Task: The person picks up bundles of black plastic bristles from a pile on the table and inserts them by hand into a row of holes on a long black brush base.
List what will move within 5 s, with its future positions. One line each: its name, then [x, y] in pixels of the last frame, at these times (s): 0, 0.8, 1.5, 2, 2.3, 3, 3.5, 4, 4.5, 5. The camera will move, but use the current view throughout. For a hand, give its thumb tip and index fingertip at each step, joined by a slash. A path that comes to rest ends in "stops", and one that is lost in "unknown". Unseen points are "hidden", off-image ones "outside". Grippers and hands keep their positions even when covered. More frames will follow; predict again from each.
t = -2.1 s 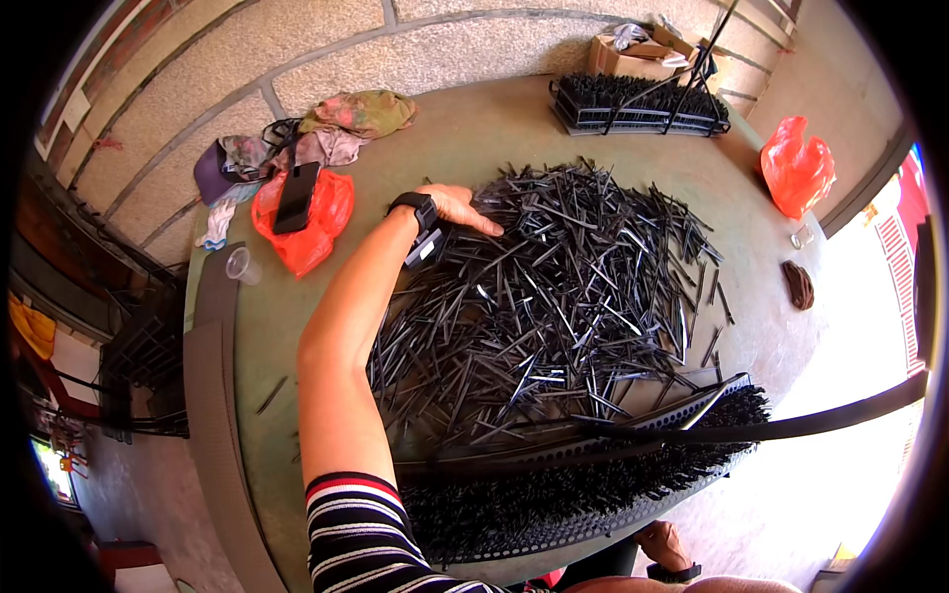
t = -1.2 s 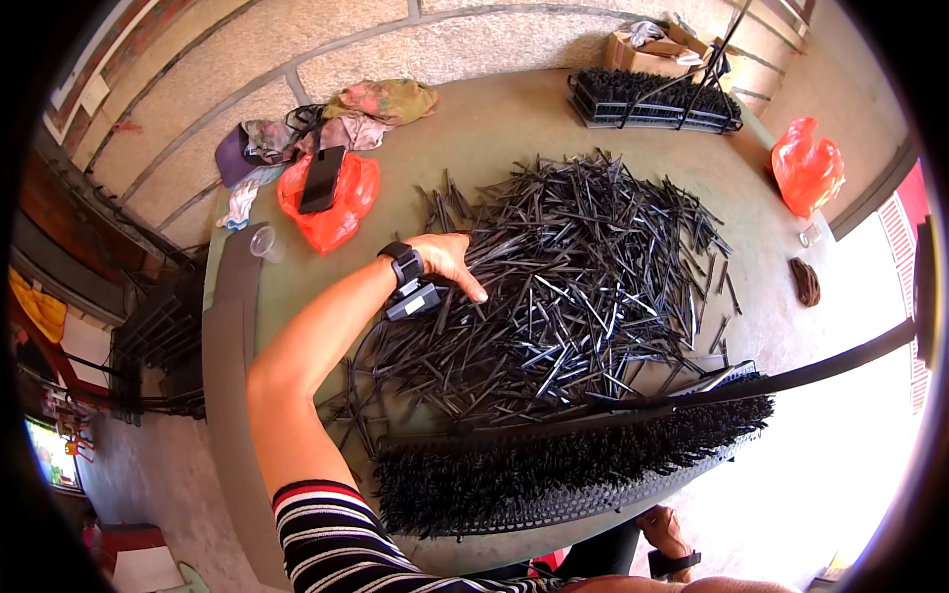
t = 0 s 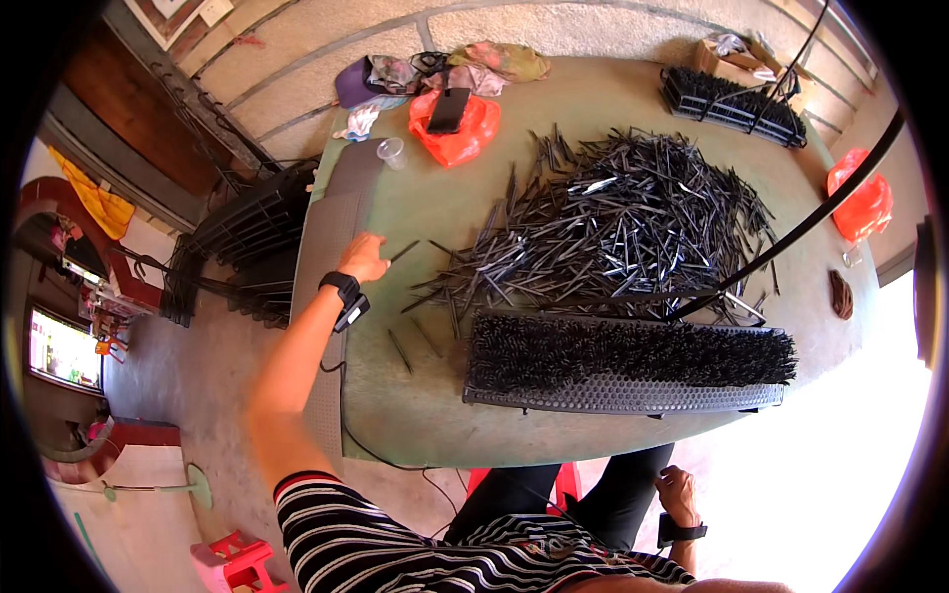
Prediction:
bundle of black plastic bristles: hidden hidden hidden [489, 270] [491, 254] [501, 256] [515, 237] [518, 240] [511, 222] [495, 208]
single black bristle: [403, 251] [399, 352] hidden hidden hidden hidden hidden hidden hidden hidden
left hand: [393, 266]/[386, 240] [404, 355]/[399, 353] [464, 268]/[444, 233] [463, 285]/[486, 222] [479, 291]/[468, 241] [488, 283]/[482, 260] [494, 263]/[496, 255] [489, 253]/[493, 247] [482, 236]/[482, 218] [488, 232]/[490, 223]
right hand: [658, 481]/[663, 476] [648, 484]/[654, 477] [658, 491]/[664, 483] [652, 490]/[658, 483] [651, 487]/[656, 480] [648, 484]/[656, 480] [644, 473]/[651, 470] [602, 458]/[601, 444] [550, 396]/[551, 363] [530, 274]/[541, 260]

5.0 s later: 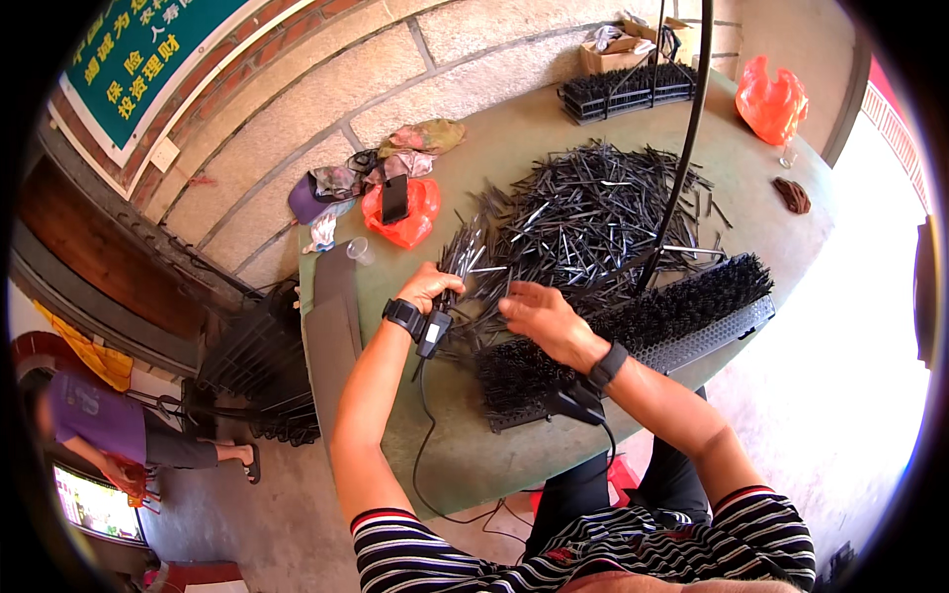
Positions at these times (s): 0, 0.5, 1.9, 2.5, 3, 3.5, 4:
bundle of black plastic bristles: [460, 264] [475, 250] [441, 312] [467, 296] [419, 249] [427, 244] [429, 239]
left hand: [461, 285]/[460, 277] [490, 281]/[491, 265] [447, 335]/[437, 318] [467, 313]/[459, 295] [432, 238]/[431, 240] [460, 246]/[438, 234] [465, 237]/[428, 219]
right hand: [502, 300]/[509, 289] [473, 227]/[474, 238] [457, 277]/[469, 282] [459, 263]/[453, 258] [489, 252]/[489, 265] [477, 259]/[461, 265] [472, 242]/[452, 245]

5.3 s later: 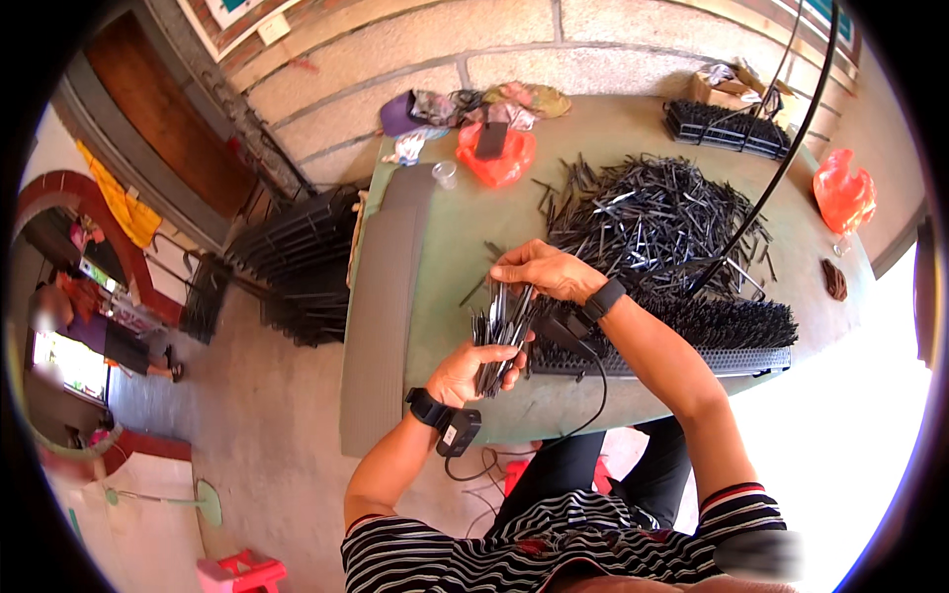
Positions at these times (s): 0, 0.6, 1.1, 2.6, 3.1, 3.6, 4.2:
bundle of black plastic bristles: [498, 335] [471, 447] [493, 433] [480, 412] [464, 417] [456, 410] [448, 409]
left hand: [508, 351]/[525, 341] [482, 459]/[499, 441] [504, 445]/[519, 426] [494, 407]/[499, 395] [475, 413]/[478, 405] [467, 397]/[470, 395] [461, 393]/[460, 387]
right hand: [488, 278]/[489, 286] [458, 402]/[456, 397] [475, 377]/[478, 378] [506, 444]/[495, 427] [502, 361]/[498, 348] [488, 413]/[481, 400] [487, 411]/[483, 386]

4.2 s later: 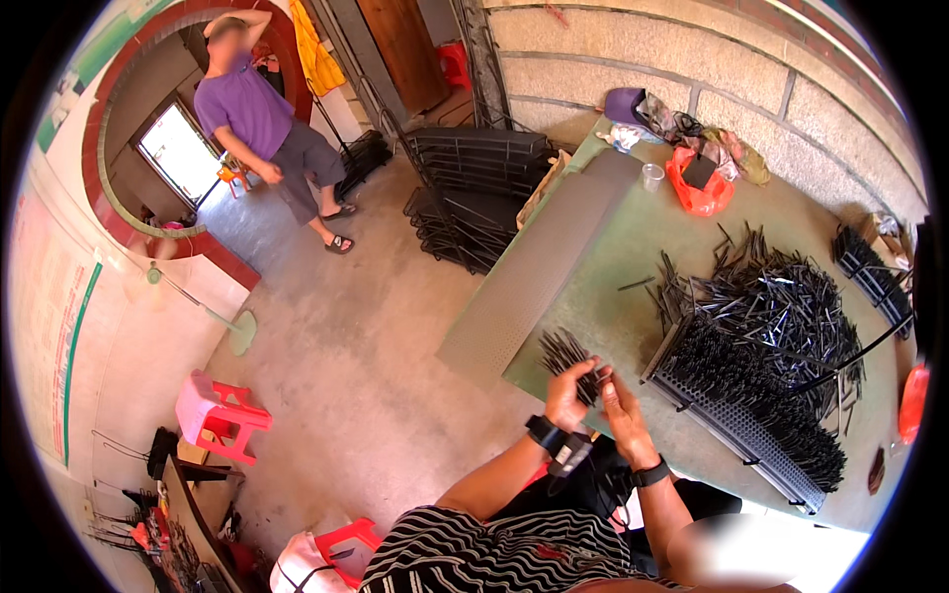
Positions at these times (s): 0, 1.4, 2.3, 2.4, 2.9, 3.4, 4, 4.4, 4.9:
long black brush base: [746, 415] [730, 433] [718, 385] stops
bundle of black plastic bristles: [574, 368] [629, 373] [614, 386] [635, 397] [637, 402] [634, 396] [648, 400] stops
single black bristle: hidden hidden hidden hidden [665, 414] [726, 375] hidden hidden hidden
single black bristle: hidden hidden hidden hidden hidden hidden [676, 407] [733, 373] [721, 366]
left hand: [592, 361]/[592, 356] [644, 383]/[639, 378] [623, 395]/[624, 393] [641, 410]/[641, 411] [653, 416]/[652, 408] [646, 410]/[647, 408] [657, 421]/[658, 415] stops
right hand: [613, 386]/[615, 366] [814, 508]/[811, 511] [749, 453]/[764, 433] [713, 435]/[721, 416] [687, 399]/[682, 397] [724, 365]/[735, 356] [692, 379]/[693, 380] [743, 363]/[743, 360] [725, 363]/[732, 353]

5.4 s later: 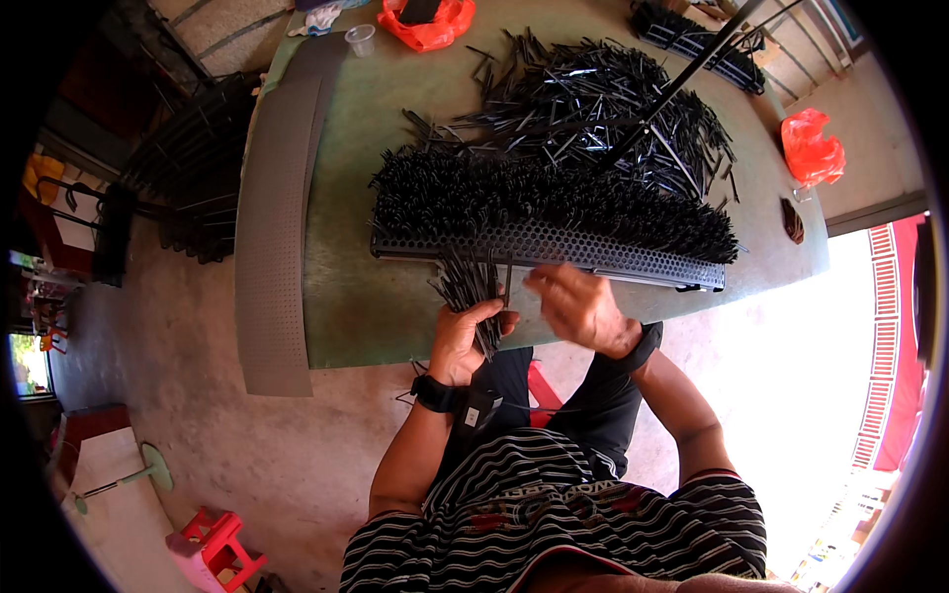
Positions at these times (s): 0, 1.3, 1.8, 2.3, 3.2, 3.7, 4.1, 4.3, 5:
bundle of black plastic bristles: [474, 299] [475, 302] [462, 308] [468, 311] [470, 306] [494, 304] [480, 307] [473, 307] [467, 312]
left hand: [497, 303]/[499, 291] [500, 308]/[496, 300] [491, 312]/[486, 304] [500, 320]/[494, 307] [504, 317]/[499, 306] [524, 323]/[519, 314] [508, 326]/[506, 306] [506, 325]/[500, 304] [499, 332]/[493, 310]
right hand: [552, 294]/[536, 277] [564, 201]/[568, 194] [543, 207]/[546, 201] [508, 283]/[508, 284] [564, 215]/[570, 204] [529, 269]/[530, 274] [583, 219]/[589, 206] [580, 218]/[585, 205] [538, 250]/[536, 243]

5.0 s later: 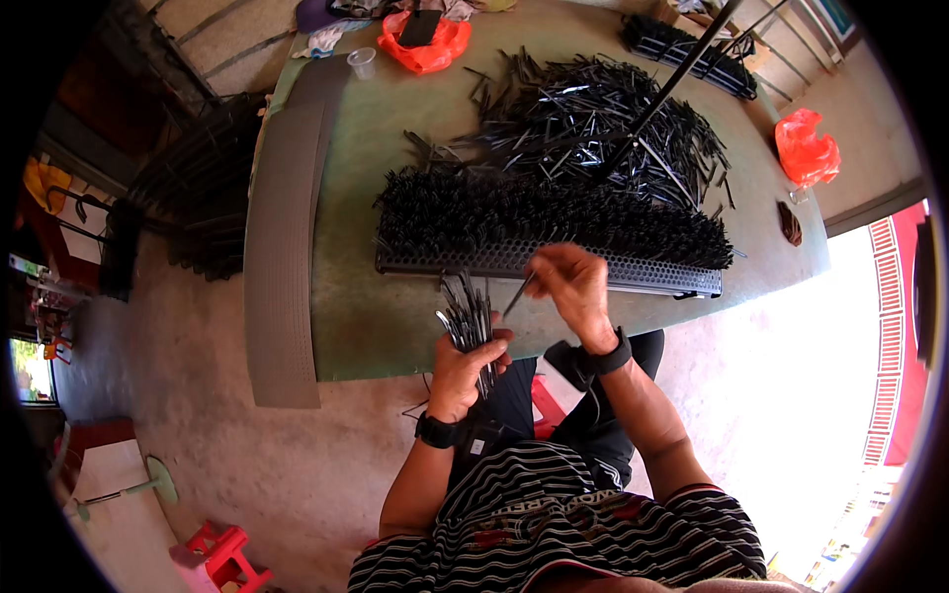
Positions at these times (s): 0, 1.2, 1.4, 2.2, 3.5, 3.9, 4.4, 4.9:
bundle of black plastic bristles: [470, 325] [472, 329] [467, 330] [464, 337] [459, 328] [461, 333] [484, 341] [488, 338]
single black bristle: hidden hidden hidden [494, 309] [536, 239] hidden hidden hidden
left hand: [501, 343]/[495, 322] [497, 344]/[496, 330] [492, 344]/[492, 329] [489, 349]/[489, 333] [485, 333]/[485, 318] [486, 342]/[485, 327] [509, 356]/[506, 347] [507, 357]/[507, 343]
right hand: [536, 263]/[534, 257] [488, 318]/[490, 313] [491, 315]/[489, 310] [489, 277]/[484, 277] [540, 232]/[553, 216] [521, 227]/[524, 221] [478, 289]/[475, 277] [533, 226]/[528, 225]

